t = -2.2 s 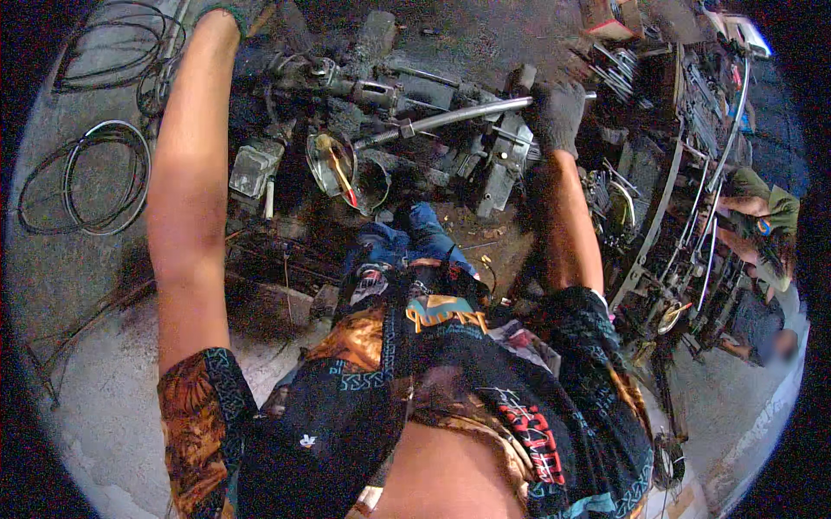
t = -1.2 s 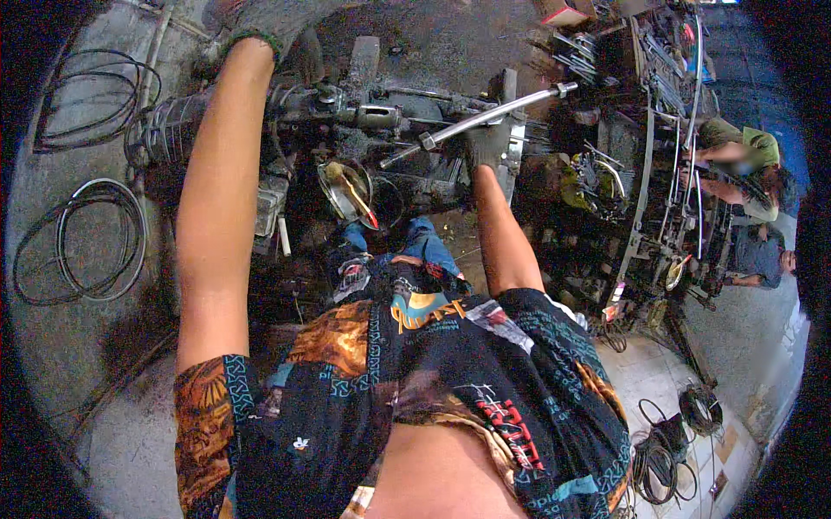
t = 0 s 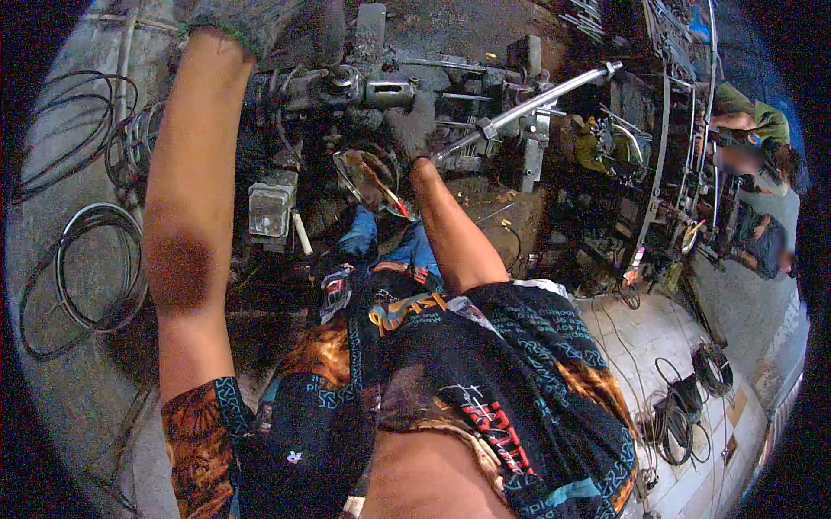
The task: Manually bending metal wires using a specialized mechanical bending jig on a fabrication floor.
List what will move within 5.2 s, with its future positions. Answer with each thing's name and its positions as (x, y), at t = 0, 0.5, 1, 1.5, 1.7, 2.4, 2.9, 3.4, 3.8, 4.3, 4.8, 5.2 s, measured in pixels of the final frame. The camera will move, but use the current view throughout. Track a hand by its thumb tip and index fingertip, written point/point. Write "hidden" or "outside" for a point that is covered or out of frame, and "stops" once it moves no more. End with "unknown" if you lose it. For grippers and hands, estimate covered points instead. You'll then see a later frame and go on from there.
red-handled oil brush: (380, 188) (357, 178) (432, 142) (440, 129) (444, 119) (453, 117) (457, 124) (462, 109) (458, 124) (470, 100) (468, 110) (465, 103)
right hand: (384, 112)/(401, 97) (375, 175)/(391, 147) (432, 160)/(440, 156) (432, 157)/(440, 143) (439, 140)/(447, 118) (448, 140)/(452, 134) (450, 150)/(456, 132) (446, 138)/(456, 128) (442, 147)/(454, 130) (457, 126)/(465, 108) (455, 137)/(463, 118) (453, 124)/(460, 115)

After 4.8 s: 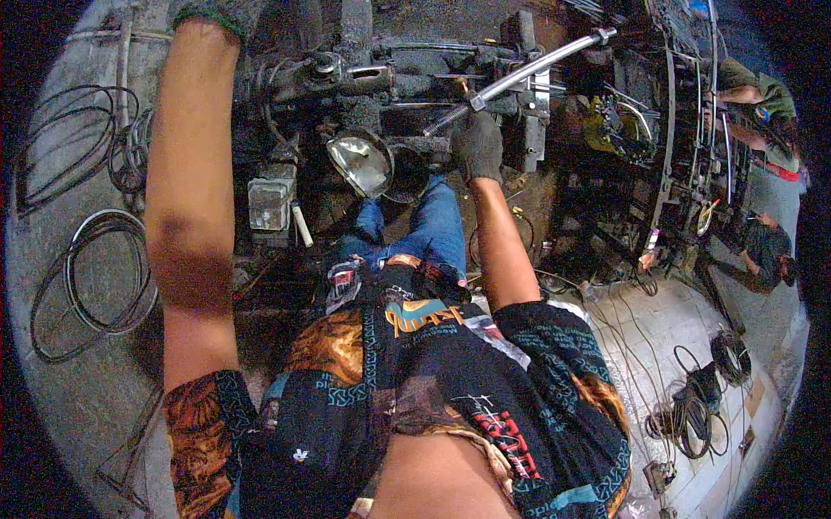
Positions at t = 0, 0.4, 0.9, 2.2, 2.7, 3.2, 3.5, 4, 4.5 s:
red-handled oil brush: (465, 90) (461, 82) (467, 88) (435, 100) (448, 94) (470, 79) (461, 99) (387, 127) (307, 189)
right hand: (458, 124)/(464, 104) (455, 110)/(462, 101) (458, 120)/(464, 101) (440, 120)/(448, 121) (446, 122)/(451, 105) (465, 106)/(468, 99) (455, 128)/(462, 113) (405, 158)/(408, 138) (413, 174)/(417, 149)

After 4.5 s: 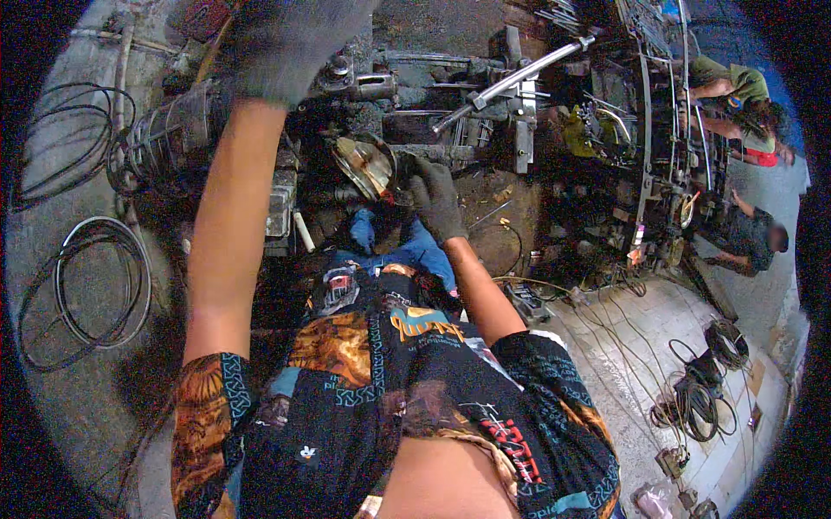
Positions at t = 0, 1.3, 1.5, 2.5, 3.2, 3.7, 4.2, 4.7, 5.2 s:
long chrome handle bar: (514, 78) (460, 76) (467, 82) (413, 71) (407, 79) (411, 92) (410, 96) (403, 96) (393, 101)
machine lever with brown knob: hidden (210, 51) (210, 51) (176, 67) hidden hidden hidden hidden hidden
small white switch lever: (304, 231) (253, 227) stops
left hand: outside (297, 236)/(291, 231) (230, 185)/(223, 163) outside outside outside/(187, 14) outside/(202, 47) outside/(196, 50) (213, 9)/(199, 49)
right hand: (409, 183)/(412, 159) (471, 75)/(474, 73) (469, 80)/(472, 78) (406, 83)/(419, 70) (403, 89)/(415, 82) (402, 96)/(411, 90) (406, 97)/(411, 92) (425, 127)/(427, 107) (376, 45)/(383, 21)

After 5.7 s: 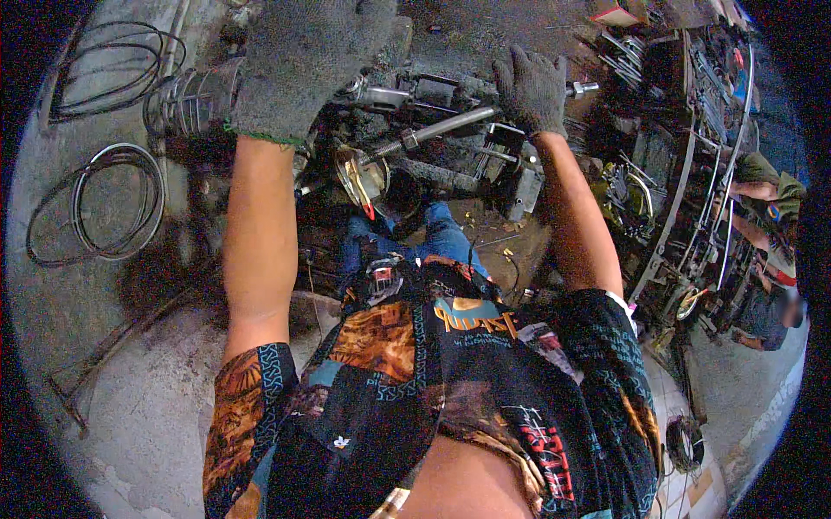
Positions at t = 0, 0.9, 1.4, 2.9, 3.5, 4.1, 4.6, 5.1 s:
long chrome handle bar: (475, 115) (496, 125) stops
left hand: outside/(350, 7) (422, 23)/(390, 32) (409, 12)/(377, 29) (428, 19)/(400, 30) (436, 22)/(401, 32) (443, 20)/(405, 27) (448, 20)/(414, 28) (447, 17)/(416, 23)
right hand: (498, 61)/(514, 46) (543, 85)/(550, 79) stops

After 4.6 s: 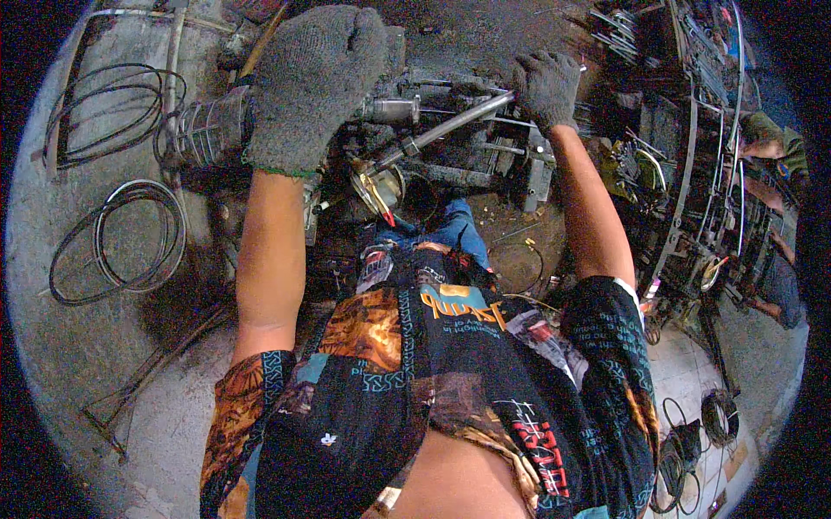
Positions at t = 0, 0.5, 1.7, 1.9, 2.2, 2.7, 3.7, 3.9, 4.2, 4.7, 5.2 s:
left hand: (377, 26)/(350, 41) (372, 24)/(350, 36) (375, 21)/(350, 34) (371, 22)/(348, 34) (372, 20)/(348, 33) (376, 20)/(348, 36) (375, 18)/(351, 33) (378, 18)/(354, 32) (373, 17)/(353, 32) (377, 1)/(351, 30) (381, 7)/(354, 32)

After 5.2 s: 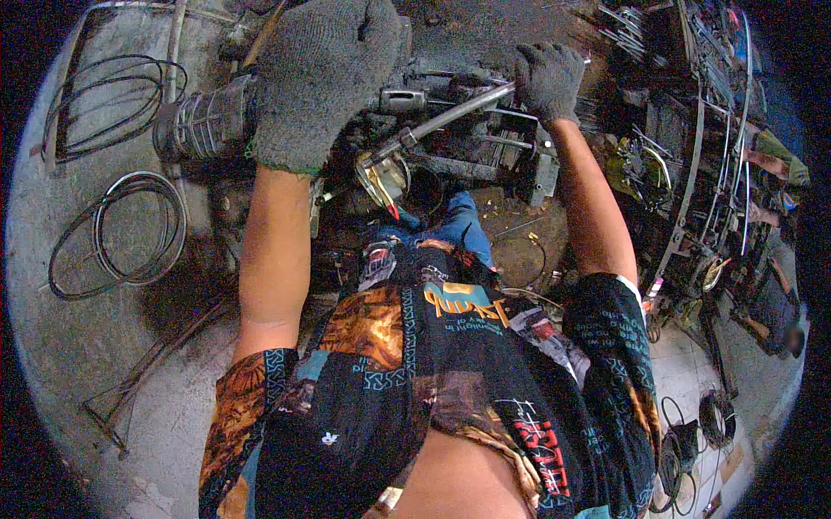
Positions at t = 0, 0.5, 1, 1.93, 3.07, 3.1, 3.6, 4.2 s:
long chrome handle bar: (475, 103) (477, 103) (476, 104) (477, 103) (494, 105) (495, 105) (507, 98) (477, 90)
machine lever with brown knob: hidden hidden hidden hidden hidden hidden (276, 67) (328, 152)
left hand: (389, 3)/(362, 27) (387, 2)/(365, 22) (391, 3)/(370, 21) outside/(365, 29) (404, 7)/(400, 2) outside (249, 60)/(258, 51) (326, 163)/(340, 164)
right hand: (518, 57)/(524, 48) (519, 58)/(524, 48) (518, 59)/(524, 48) (518, 58)/(524, 47) (537, 59)/(541, 48) (539, 59)/(543, 48) (551, 57)/(554, 48) (521, 46)/(525, 39)

